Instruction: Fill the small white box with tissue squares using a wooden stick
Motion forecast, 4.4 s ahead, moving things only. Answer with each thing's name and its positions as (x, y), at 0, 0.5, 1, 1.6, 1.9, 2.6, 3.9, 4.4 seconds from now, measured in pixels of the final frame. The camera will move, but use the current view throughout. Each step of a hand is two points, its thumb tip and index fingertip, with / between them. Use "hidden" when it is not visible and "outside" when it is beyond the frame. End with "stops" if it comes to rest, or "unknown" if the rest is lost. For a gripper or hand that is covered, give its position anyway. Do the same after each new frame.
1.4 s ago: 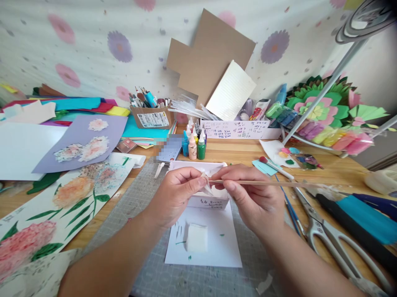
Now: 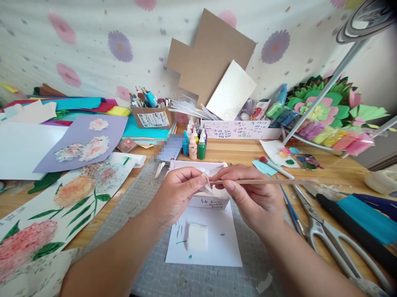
flat wooden stick: (262, 181) (259, 193) (259, 179) (259, 181) (258, 182) (259, 182) (257, 183) (250, 178)
left hand: (209, 177)/(207, 185) (213, 184)/(207, 187) (209, 181)/(207, 186) stops
right hand: (224, 184)/(221, 185) (219, 188)/(212, 188) (224, 182)/(222, 182) (221, 185)/(217, 185) (222, 184)/(217, 185) (222, 185)/(216, 186) (220, 182)/(215, 184) (220, 182)/(218, 180)

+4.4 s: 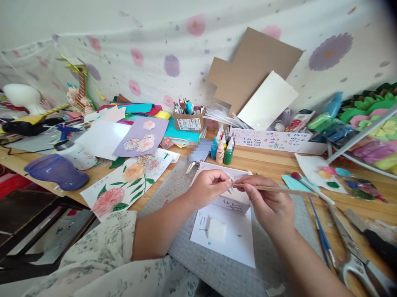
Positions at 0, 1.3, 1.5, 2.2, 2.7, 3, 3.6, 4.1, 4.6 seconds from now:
flat wooden stick: (273, 190) (270, 189) (265, 186) (276, 182) (275, 187) (278, 189) (280, 194) stops
left hand: (235, 182)/(230, 188) (231, 182)/(228, 186) (231, 183)/(229, 188) (230, 181)/(224, 187) (231, 182)/(229, 170) (233, 182)/(231, 184) (235, 187)/(232, 191) stops

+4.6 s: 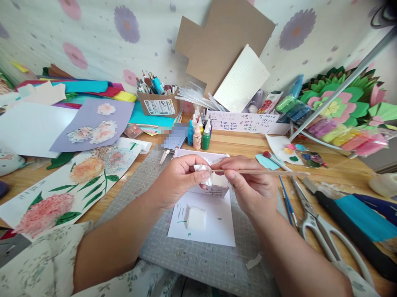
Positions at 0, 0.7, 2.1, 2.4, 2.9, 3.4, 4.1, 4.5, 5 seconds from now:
flat wooden stick: (258, 172) (256, 171) (257, 156) (258, 161) (251, 178) (255, 158) (255, 159) (246, 158) (250, 167)
small wad of white tissue squares: (203, 174) (202, 170) (201, 163) (201, 163) (202, 163) (201, 163) (205, 166) (195, 164) (200, 165)
left hand: (212, 174)/(209, 176) (206, 166)/(196, 161) (203, 159)/(196, 165) (201, 161)/(194, 166) (202, 158)/(204, 166) (203, 164)/(195, 165) (203, 164)/(199, 171) (197, 157)/(197, 162) (206, 164)/(202, 162)
right hand: (226, 173)/(224, 172) (227, 170)/(225, 168) (230, 155)/(227, 158) (229, 160)/(225, 161) (217, 175)/(214, 173) (229, 156)/(227, 158) (228, 157)/(227, 159) (222, 159)/(221, 161) (226, 168)/(225, 166)

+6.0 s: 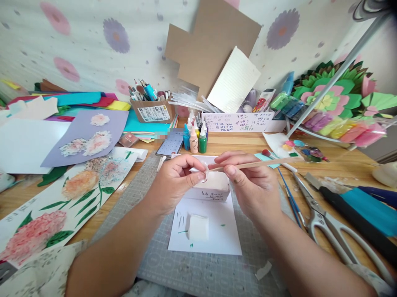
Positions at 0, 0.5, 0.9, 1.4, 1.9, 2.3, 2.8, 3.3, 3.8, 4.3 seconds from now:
flat wooden stick: (253, 164) (253, 162) (250, 165) (253, 156) (247, 163) (249, 156) (249, 158) (250, 161) (253, 162) (250, 159)
small wad of white tissue squares: (202, 172) (203, 171) (203, 170) (181, 162) (195, 174) (186, 168) (207, 169) (201, 170) (199, 170) hidden
left hand: (207, 174)/(204, 172) (208, 174)/(204, 173) (204, 168)/(202, 176) (190, 159)/(189, 160) (206, 170)/(204, 176) (195, 166)/(193, 171) (209, 170)/(205, 165) (208, 172)/(204, 176) (206, 172)/(204, 178) (189, 157)/(187, 162)
right hand: (224, 168)/(224, 167) (223, 167)/(224, 166) (221, 168)/(219, 170) (225, 159)/(224, 161) (220, 167)/(218, 167) (224, 159)/(224, 161) (226, 162)/(226, 162) (224, 164)/(222, 164) (230, 167)/(227, 165) (228, 162)/(224, 163)

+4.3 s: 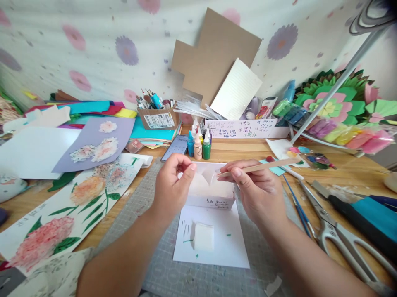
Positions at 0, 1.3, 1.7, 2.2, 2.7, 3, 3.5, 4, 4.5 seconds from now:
flat wooden stick: (256, 167) (249, 157) (246, 159) (216, 219) (205, 219) (216, 209) (234, 197) (267, 168) (248, 181)
small wad of white tissue squares: hidden hidden hidden hidden hidden hidden (166, 216) (209, 172) (210, 183)
left hand: (195, 164)/(192, 169) (204, 244)/(206, 228) (175, 221)/(176, 218) (192, 218)/(196, 221) (170, 219)/(173, 224) (137, 239)/(135, 244) (169, 218)/(162, 223) (218, 182)/(212, 175) (214, 186)/(208, 176)
right hand: (233, 170)/(230, 171) (230, 161)/(230, 162) (230, 162)/(229, 163) (209, 248)/(206, 252) (208, 242)/(204, 246) (209, 233)/(200, 236) (221, 213)/(214, 216) (251, 172)/(239, 171) (229, 182)/(222, 182)

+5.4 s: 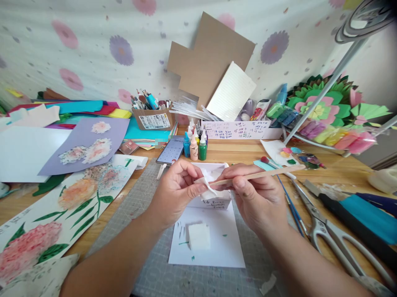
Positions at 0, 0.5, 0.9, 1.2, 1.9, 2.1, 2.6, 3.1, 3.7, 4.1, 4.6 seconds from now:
flat wooden stick: (256, 176) (258, 190) (253, 186) (256, 179) (254, 182) (254, 184) (254, 179) (253, 180) (252, 177) (244, 164) (244, 177)
small wad of white tissue squares: (206, 185) (205, 185) (205, 185) (206, 184) (205, 183) (204, 183) (206, 183) (204, 185) (204, 185) (199, 179) (202, 180)
left hand: (210, 185)/(193, 180) (204, 175)/(205, 185) (205, 178)/(207, 184) (203, 178)/(204, 188) (204, 180)/(204, 186) (203, 180)/(204, 186) (204, 180)/(205, 187) (203, 181)/(204, 187) (202, 180)/(202, 185) (195, 175)/(193, 183) (203, 177)/(200, 188)
right hand: (235, 181)/(227, 180) (226, 192)/(218, 187) (224, 190)/(217, 186) (231, 184)/(227, 181) (224, 186)/(218, 183) (223, 187)/(215, 184) (228, 183)/(222, 184) (223, 183)/(216, 185) (224, 181)/(219, 184) (224, 167)/(222, 172) (222, 182)/(217, 187)

